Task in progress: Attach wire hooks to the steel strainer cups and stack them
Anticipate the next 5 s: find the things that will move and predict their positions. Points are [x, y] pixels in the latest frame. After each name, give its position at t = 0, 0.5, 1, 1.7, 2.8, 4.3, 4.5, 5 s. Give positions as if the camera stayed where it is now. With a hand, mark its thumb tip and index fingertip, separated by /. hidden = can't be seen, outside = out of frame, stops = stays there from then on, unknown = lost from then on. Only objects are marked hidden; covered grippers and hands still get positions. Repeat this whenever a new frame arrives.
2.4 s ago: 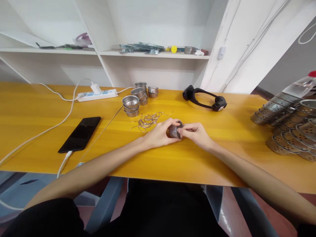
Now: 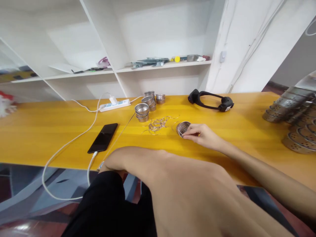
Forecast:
small steel strainer cup: [183, 129] [183, 129] [185, 132] [187, 138] [189, 143] [186, 140] stops
right hand: [183, 136]/[182, 138] [184, 135]/[182, 137] [183, 136]/[178, 138] [185, 141]/[186, 138] [190, 150]/[188, 138] [187, 125]/[188, 132] stops

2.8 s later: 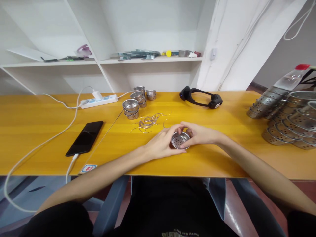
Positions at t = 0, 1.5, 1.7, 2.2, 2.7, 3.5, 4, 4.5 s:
small steel strainer cup: [180, 140] [177, 137] [178, 137] [178, 136] [178, 136] [176, 137] [157, 74] [153, 92]
left hand: [186, 152]/[185, 126] [183, 145]/[181, 132] [183, 144]/[182, 136] [182, 143]/[182, 134] [181, 144]/[181, 142] [181, 142]/[181, 130] [160, 83]/[156, 73] [158, 92]/[154, 86]
right hand: [181, 147]/[179, 135] [178, 121]/[180, 129] [178, 123]/[180, 130] [178, 123]/[181, 130] [178, 124]/[182, 132] [179, 122]/[182, 130] [177, 124]/[179, 129] [176, 127]/[177, 131]

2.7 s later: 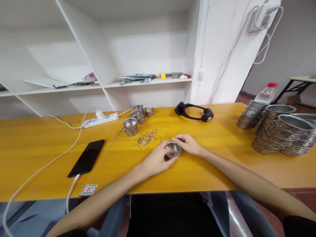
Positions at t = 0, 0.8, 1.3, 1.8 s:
small steel strainer cup: [173, 150] [171, 151] [152, 95] [150, 109]
left hand: [177, 158]/[176, 156] [176, 157]/[175, 145] [155, 103]/[151, 94] [154, 109]/[150, 104]

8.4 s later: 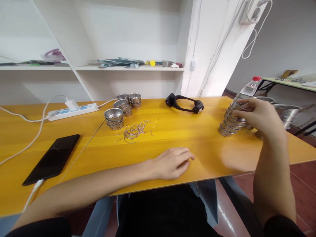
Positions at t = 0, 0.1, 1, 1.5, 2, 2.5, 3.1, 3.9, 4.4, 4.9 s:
small steel strainer cup: [240, 107] [227, 106] [176, 112] [176, 112] [194, 103] [188, 123] [191, 121] [187, 115] [186, 116] [187, 110]
small steel strainer cup: [236, 114] [223, 113] [176, 120] [176, 119] [192, 109] [188, 130] [190, 128] [187, 120] stops
small steel strainer cup: [233, 118] [220, 118] [175, 124] [175, 124] [191, 114] [187, 133] stops
small steel strainer cup: [230, 123] [217, 122] [175, 128] [175, 129] [173, 124] [171, 124] [174, 121] [171, 114] [174, 116] [167, 108]
small steel strainer cup: [228, 127] [215, 126] [174, 132] [174, 133] [172, 130] [171, 131] [173, 128] [172, 121] stops
small steel strainer cup: [225, 132] [213, 130] [174, 137] [173, 137] [171, 135] stops
left hand: [189, 163]/[194, 162] [188, 161]/[193, 158] [182, 137]/[174, 120] [183, 137]/[175, 118] [180, 135]/[169, 117] [179, 134]/[168, 116] [180, 126]/[172, 110] [175, 117]/[170, 108] [178, 119]/[174, 110] [170, 111]/[165, 105]
right hand: [233, 112]/[234, 104] [220, 111]/[220, 104] [170, 126]/[179, 96] [169, 130]/[184, 96] [182, 117]/[195, 95] [183, 136]/[187, 114] [187, 125]/[191, 110] [182, 118]/[189, 103] [182, 119]/[187, 104] [180, 113]/[183, 110]

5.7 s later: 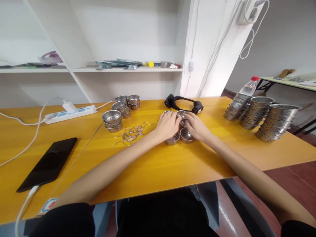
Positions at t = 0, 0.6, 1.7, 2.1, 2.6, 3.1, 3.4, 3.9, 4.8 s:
small steel strainer cup: [182, 115] [177, 114] [177, 119] [176, 118] [178, 119] [180, 122] [180, 122] stops
small steel strainer cup: hidden hidden [181, 128] [185, 126] [190, 127] [198, 128] stops
small steel strainer cup: [187, 136] [181, 136] [187, 139] [187, 139] [181, 136] [184, 136] [184, 136] [181, 133] hidden
small steel strainer cup: [167, 115] [164, 114] [163, 118] [164, 118] [166, 122] [167, 123] [167, 124] [168, 126] [170, 126]
left hand: [181, 118]/[179, 116] [178, 121]/[173, 120] [178, 121]/[174, 120] [179, 123]/[173, 121] [181, 126]/[178, 125] [178, 122]/[177, 124] [179, 123]/[179, 124] [177, 141]/[172, 133] [173, 136]/[171, 131]
right hand: [184, 120]/[179, 114] [175, 124]/[168, 119] [176, 126]/[172, 119] [183, 123]/[176, 120] [176, 124]/[173, 124] [177, 123]/[180, 130] [179, 123]/[180, 129] [172, 132]/[172, 126] [175, 129]/[177, 127]

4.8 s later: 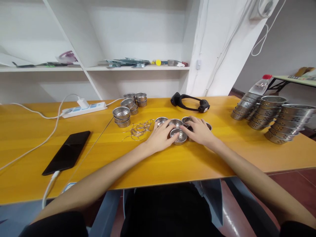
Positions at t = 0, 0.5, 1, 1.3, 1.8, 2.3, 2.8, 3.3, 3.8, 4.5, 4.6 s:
small steel strainer cup: [161, 122] [163, 123] [162, 125] [164, 126] [164, 128] [165, 127] [159, 137] [162, 136] [168, 140] [180, 146] [180, 146]
small steel strainer cup: [178, 136] [178, 136] [177, 137] [178, 137] [175, 137] [179, 129] [182, 122] stops
thin bent wire hook: hidden hidden hidden hidden hidden hidden hidden [151, 120] [159, 125] [169, 133] [169, 133]
left hand: [179, 133]/[177, 129] [173, 131]/[179, 127] [182, 139]/[174, 124] [178, 136]/[176, 128] [151, 130]/[149, 130] [153, 130]/[156, 133] [156, 132]/[157, 132] [150, 119]/[152, 118] [160, 122]/[160, 123] [167, 132]/[172, 130] [167, 129]/[171, 126]
right hand: [181, 126]/[183, 125] [180, 126]/[183, 125] [179, 129]/[179, 123] [179, 130]/[178, 126] [168, 135]/[167, 132] [170, 132]/[166, 133] [164, 147]/[160, 146] [167, 144]/[166, 146] [168, 139]/[170, 142] [171, 138]/[171, 139] [172, 135]/[172, 136]

